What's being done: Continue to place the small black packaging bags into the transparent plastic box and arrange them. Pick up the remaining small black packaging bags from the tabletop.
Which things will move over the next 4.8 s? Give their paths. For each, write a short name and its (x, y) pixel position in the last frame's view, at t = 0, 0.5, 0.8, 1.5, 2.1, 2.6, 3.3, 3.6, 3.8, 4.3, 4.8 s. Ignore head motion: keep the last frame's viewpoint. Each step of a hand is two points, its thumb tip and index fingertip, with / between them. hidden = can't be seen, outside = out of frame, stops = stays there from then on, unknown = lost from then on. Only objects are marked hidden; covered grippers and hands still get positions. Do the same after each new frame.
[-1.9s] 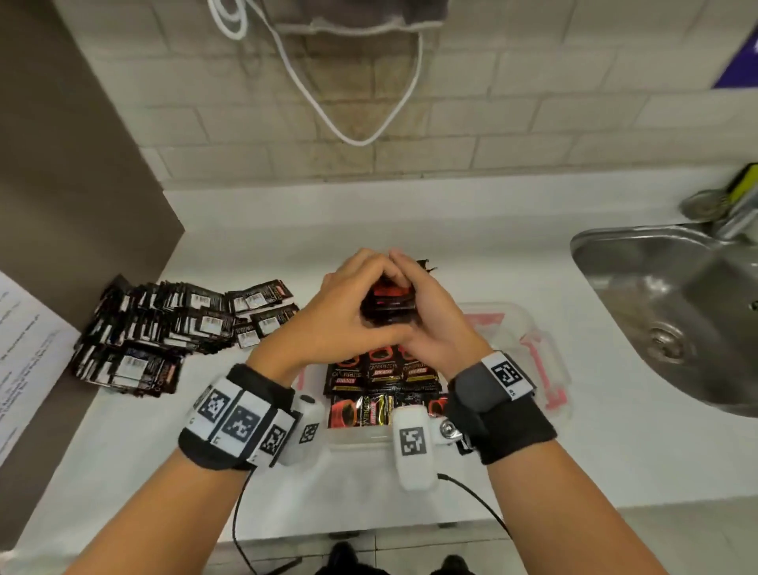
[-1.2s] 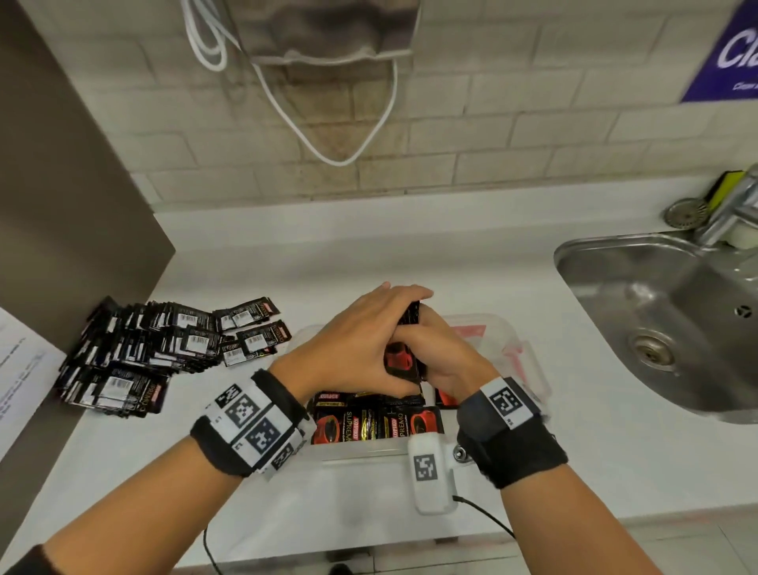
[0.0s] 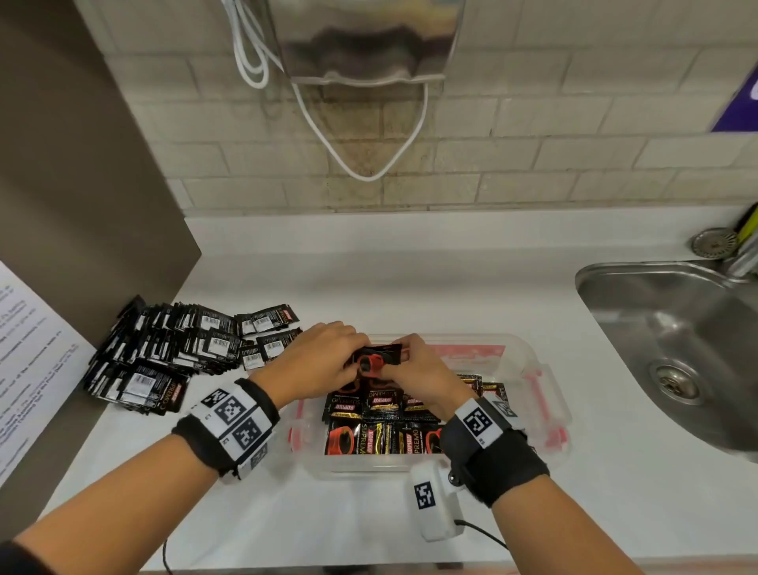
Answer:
small stack of black coffee sachets: (377, 359) (368, 372) (362, 368) stops
left hand: (364, 363)/(371, 348) (350, 372)/(360, 344) (348, 375)/(351, 331) (353, 371)/(346, 330) (353, 373)/(354, 342) (355, 366)/(353, 331) (345, 367)/(351, 334) (350, 372)/(350, 340) (348, 371)/(348, 342) (202, 351)/(187, 341) (157, 387)/(103, 401)
right hand: (367, 369)/(387, 347) (370, 377)/(386, 358) (368, 376)/(382, 356) (360, 372)/(375, 354) (357, 375)/(381, 350) (364, 372)/(379, 352) (355, 377)/(366, 357) (355, 377)/(365, 360) (351, 378)/(360, 362) (229, 371)/(230, 357) (175, 414)/(176, 379)

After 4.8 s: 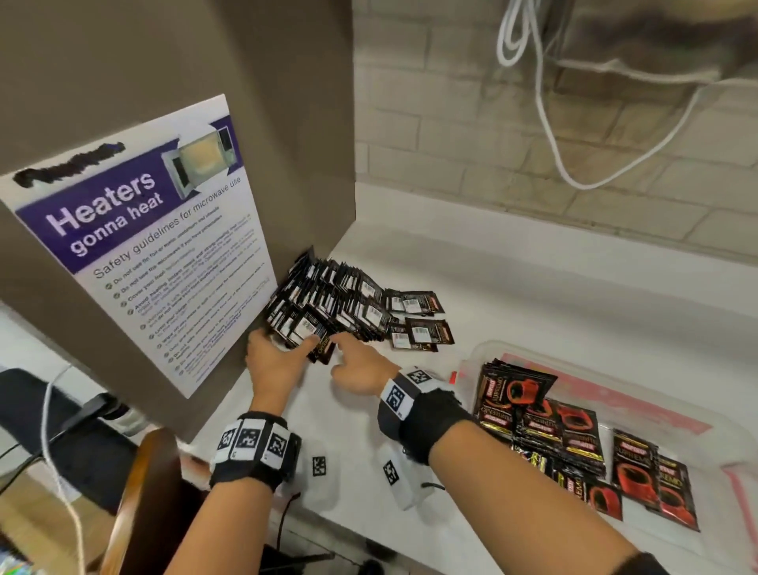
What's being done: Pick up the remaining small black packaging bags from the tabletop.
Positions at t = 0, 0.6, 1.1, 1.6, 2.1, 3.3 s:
thick bundle of black coffee sachets: (298, 327) (295, 333) (291, 339) (332, 298) (440, 277) (744, 317)
left hand: (316, 336)/(268, 333) (306, 328)/(281, 327) (301, 340)/(272, 332) (352, 305)/(331, 279) (464, 271)/(451, 247) outside/(734, 280)
right hand: (335, 369)/(334, 335) (331, 367)/(316, 337) (331, 376)/(311, 354) (358, 282)/(359, 257) (487, 251)/(454, 235) outside/(753, 297)

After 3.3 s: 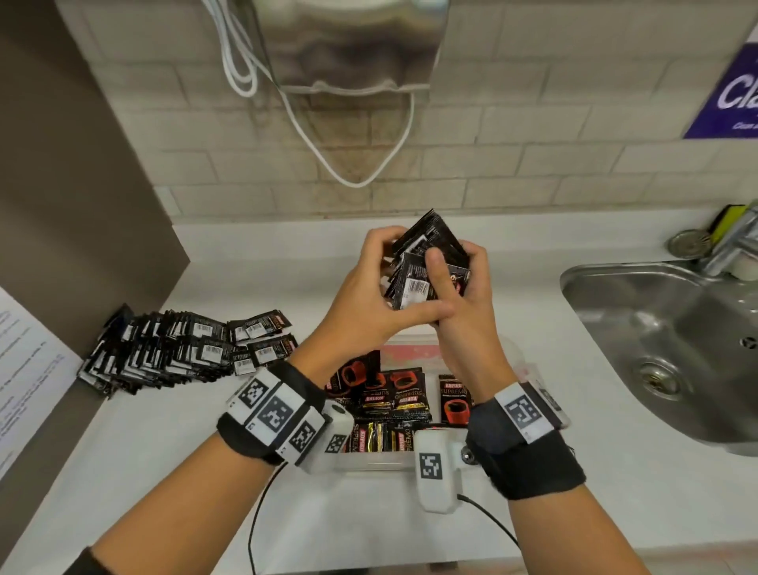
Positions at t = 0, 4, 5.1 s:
thick bundle of black coffee sachets: (424, 263) (423, 293) (380, 343)
left hand: (449, 304)/(415, 238) (418, 318)/(442, 269) (373, 369)/(376, 336)
right hand: (434, 251)/(439, 246) (396, 288)/(388, 282) (374, 358)/(370, 333)

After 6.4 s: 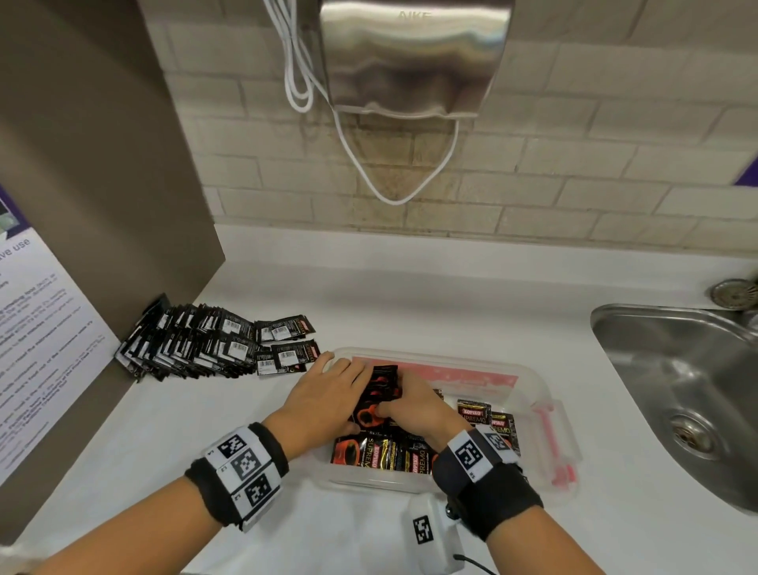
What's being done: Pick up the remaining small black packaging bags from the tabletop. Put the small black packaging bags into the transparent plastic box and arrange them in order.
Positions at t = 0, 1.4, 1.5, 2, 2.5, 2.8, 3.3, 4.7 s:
bundle of black coffee sachets: (231, 352) (231, 352) (231, 352) (238, 354) (238, 352) (238, 354) (238, 356) (407, 294)
left hand: (363, 422)/(372, 355) (204, 354)/(186, 335) (209, 358)/(186, 339) (221, 342)/(194, 338) (226, 339)/(206, 337) (236, 345)/(206, 331) (236, 354)/(212, 332) (405, 314)/(412, 272)
right hand: (374, 412)/(373, 387) (222, 372)/(240, 351) (226, 374)/(256, 346) (258, 373)/(276, 347) (229, 367)/(246, 336) (249, 361)/(242, 330) (248, 360)/(244, 342) (429, 267)/(418, 275)

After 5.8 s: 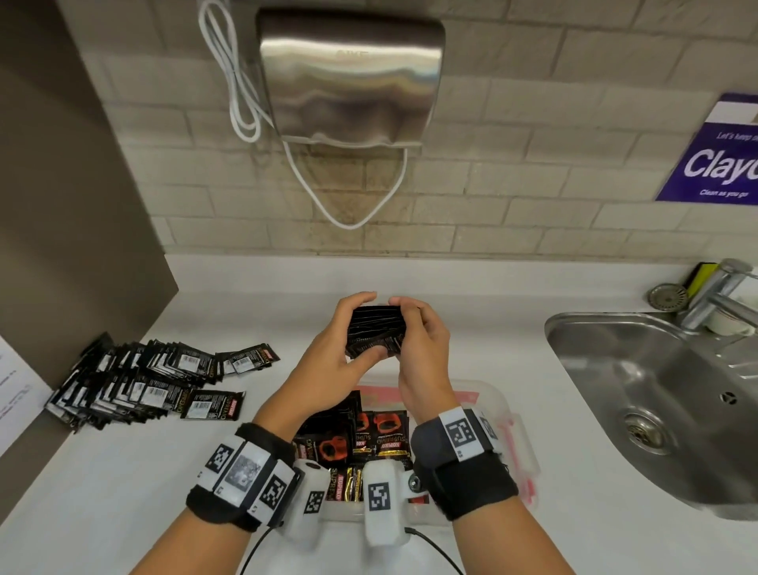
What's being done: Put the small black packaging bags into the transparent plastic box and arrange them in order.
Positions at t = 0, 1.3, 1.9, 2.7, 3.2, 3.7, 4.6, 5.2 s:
bundle of black coffee sachets: (375, 330) (329, 443) (330, 444) (336, 437) (334, 447) (330, 452) (311, 464) (311, 464)
left hand: (385, 347)/(378, 296) (317, 479)/(324, 443) (347, 464)/(344, 402) (358, 423)/(343, 389) (370, 432)/(347, 405) (371, 440)/(335, 425) (212, 425)/(241, 385) (196, 408)/(215, 385)
right hand: (403, 305)/(388, 303) (353, 457)/(351, 430) (359, 416)/(358, 392) (361, 418)/(352, 396) (359, 417)/(344, 404) (360, 428)/(335, 425) (299, 447)/(307, 412) (288, 469)/(306, 415)

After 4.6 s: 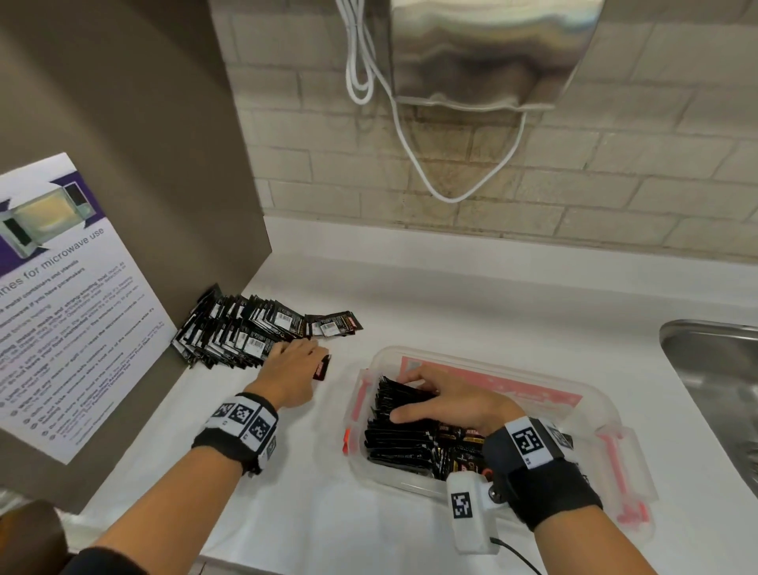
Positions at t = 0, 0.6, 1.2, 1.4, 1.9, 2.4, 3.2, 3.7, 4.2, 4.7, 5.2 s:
small handful of black coffee sachets: (281, 354) (273, 351) (260, 346) (266, 345) (271, 350) (279, 355) (437, 325) (438, 361) (430, 381) (425, 389) (430, 390)
left hand: (302, 381)/(328, 348) (288, 363)/(305, 344) (265, 357)/(286, 334) (265, 355)/(282, 334) (264, 359)/(289, 333) (279, 360)/(300, 338) (441, 338)/(449, 322) (432, 373)/(439, 354) (434, 401)/(422, 366) (404, 369)/(410, 373) (417, 382)/(422, 378)
right hand: (390, 418)/(395, 385) (382, 438)/(393, 387) (380, 438)/(393, 386) (379, 437)/(393, 386) (380, 437)/(395, 385) (380, 437)/(394, 386) (389, 410)/(399, 393) (425, 407)/(430, 398) (443, 390)/(437, 384) (443, 385)/(437, 395) (448, 395)/(439, 396)

